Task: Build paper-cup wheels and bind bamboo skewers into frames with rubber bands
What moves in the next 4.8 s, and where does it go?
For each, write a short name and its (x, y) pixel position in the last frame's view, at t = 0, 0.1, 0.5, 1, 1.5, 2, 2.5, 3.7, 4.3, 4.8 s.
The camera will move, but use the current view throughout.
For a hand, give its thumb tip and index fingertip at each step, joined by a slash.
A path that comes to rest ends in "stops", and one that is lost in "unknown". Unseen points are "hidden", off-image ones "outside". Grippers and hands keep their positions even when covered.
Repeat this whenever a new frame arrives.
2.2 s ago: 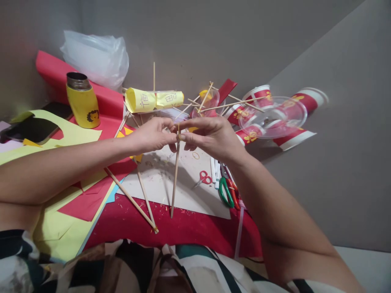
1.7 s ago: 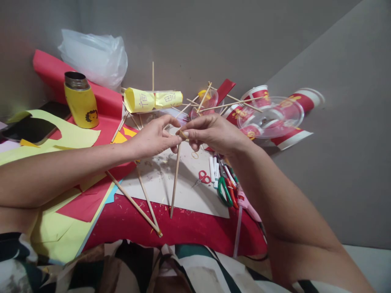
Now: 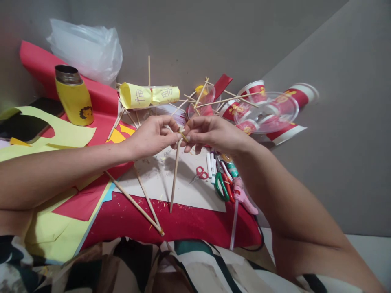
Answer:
left hand: (180, 138)/(177, 136) (179, 138)/(177, 136) (179, 138)/(176, 136) (176, 138)/(177, 137) (179, 137)/(178, 137) (177, 144)/(182, 144) (179, 145)/(180, 149) (183, 143)/(179, 143) stops
right hand: (179, 140)/(185, 137) (177, 144)/(185, 140) (182, 139)/(175, 140) (170, 138)/(173, 141) (189, 139)/(182, 137) (187, 135)/(175, 136) (183, 131)/(175, 136) (181, 146)/(183, 139) (195, 142)/(197, 144) (182, 140)/(185, 140)

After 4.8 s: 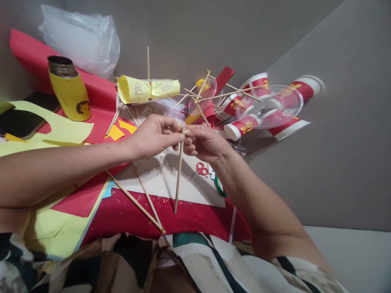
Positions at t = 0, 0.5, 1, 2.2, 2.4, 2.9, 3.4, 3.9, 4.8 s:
bamboo skewer frame: (151, 174) (147, 174) (145, 175) (151, 174) (155, 174) (153, 171) (154, 174) (153, 165) (170, 159)
tan rubber band: (185, 130) (179, 130) hidden (178, 132) (178, 130) (177, 125) (176, 126) (169, 107) (155, 101)
left hand: (182, 139)/(180, 140) (177, 139)/(177, 141) (175, 140)/(178, 142) (180, 143)/(175, 133) (179, 142)/(177, 134) (180, 131)/(171, 133) (178, 127)/(174, 130) (165, 107)/(162, 113) (153, 102)/(143, 99)
right hand: (182, 135)/(185, 136) (173, 129)/(182, 130) (175, 124)/(176, 130) (167, 158)/(171, 162) (173, 152)/(176, 165) (175, 149)/(168, 158) (176, 147)/(168, 156) (137, 170)/(150, 171) (211, 147)/(206, 143)

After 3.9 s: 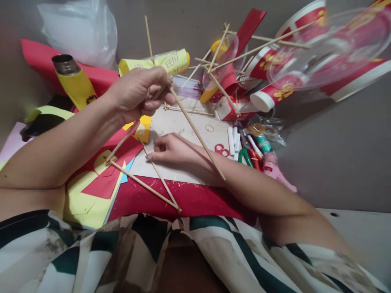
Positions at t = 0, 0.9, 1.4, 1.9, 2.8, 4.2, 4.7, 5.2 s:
bamboo skewer frame: (162, 151) (179, 142) (184, 153) (182, 159) (175, 159) (173, 157) stops
tan rubber band: (169, 84) (155, 81) (161, 109) (155, 122) hidden hidden hidden hidden
tan rubber band: (210, 128) (210, 128) (210, 128) (210, 128) (210, 128) (210, 128) (210, 126) (213, 118)
left hand: (166, 85)/(162, 93) (153, 83)/(142, 81) (162, 111)/(165, 111) (165, 107)/(157, 113) (200, 126)/(205, 126) (207, 121)/(207, 121) (204, 120)/(204, 121) (208, 120)/(204, 121)
right hand: (147, 157)/(161, 157) (227, 124)/(221, 120) (235, 115)/(222, 128) (216, 126)/(209, 136) (205, 121)/(201, 130) (217, 121)/(215, 124) (217, 124)/(213, 124) (211, 121)/(213, 118)

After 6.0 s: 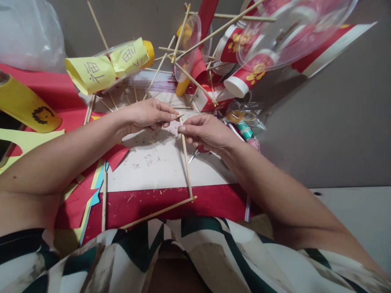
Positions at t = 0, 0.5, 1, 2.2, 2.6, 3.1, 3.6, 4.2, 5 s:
tan rubber band: hidden hidden hidden hidden hidden (186, 126) (186, 117) (185, 118) (180, 116)
left hand: (180, 120)/(178, 122) (179, 118)/(179, 123) (185, 117)/(180, 123) (182, 122)/(174, 127) (177, 123)/(177, 127) (179, 120)/(175, 129) (185, 120)/(178, 125) (184, 121)/(180, 125) (183, 125)/(176, 132)
right hand: (173, 131)/(183, 134) (172, 128)/(184, 130) (171, 123)/(182, 128) (174, 132)/(186, 136) (173, 135)/(182, 138) (181, 127)/(185, 128) (187, 116)/(190, 113) (184, 118)/(189, 118) (188, 115)/(182, 114)

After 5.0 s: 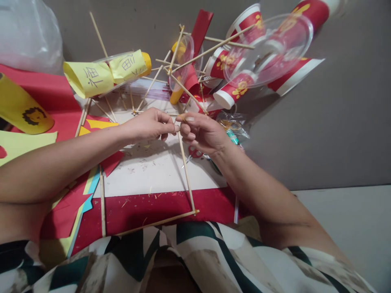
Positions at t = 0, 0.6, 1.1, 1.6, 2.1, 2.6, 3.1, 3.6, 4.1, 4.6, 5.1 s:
tan rubber band: (178, 123) (180, 134) (182, 134) (182, 132) (178, 131) (176, 134) (182, 137) (183, 136) (183, 131) (177, 133) (177, 135)
left hand: (179, 132)/(172, 138) (178, 137)/(174, 137) (183, 138)/(176, 138) (183, 137)/(175, 138) (180, 137)/(172, 140) (177, 139)/(170, 141) (182, 140)/(172, 142) (184, 138)/(173, 140) (182, 137)/(173, 141) (178, 140)/(169, 142) (178, 141)/(171, 144)
right hand: (184, 122)/(178, 121) (179, 144)/(185, 143) (182, 142)/(186, 145) (186, 137)/(187, 135) (176, 131)/(179, 128) (177, 134)/(178, 139) (184, 144)/(180, 146) (182, 143)/(185, 141) (178, 133)/(180, 132) (172, 131)/(178, 127) (173, 132)/(173, 132)

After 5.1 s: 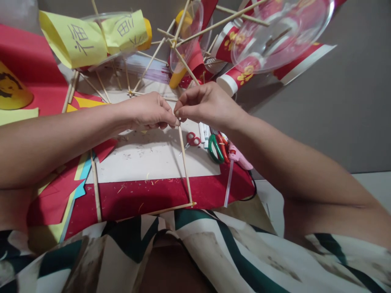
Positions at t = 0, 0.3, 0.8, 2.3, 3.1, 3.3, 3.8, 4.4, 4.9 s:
bamboo skewer frame: (141, 167) (141, 166) (142, 164) (134, 150) (144, 151) (145, 152) stops
tan rubber band: (178, 119) (180, 120) (182, 118) (173, 103) (180, 113) (178, 116) (176, 117) (175, 120) (174, 119)
left hand: (178, 126)/(170, 129) (181, 125)/(170, 129) (180, 120)/(170, 123) (167, 108)/(170, 106) (118, 136)/(112, 129) (101, 139)/(101, 138) (95, 133)/(95, 134) (82, 125)/(81, 126) (113, 117)/(107, 112)
right hand: (174, 116)/(174, 116) (182, 122)/(181, 125) (185, 130)/(183, 124) (172, 120)/(167, 123) (175, 126)/(174, 120) (175, 131)/(173, 119) (179, 129)/(174, 123) (190, 145)/(186, 148) (175, 120)/(174, 112)

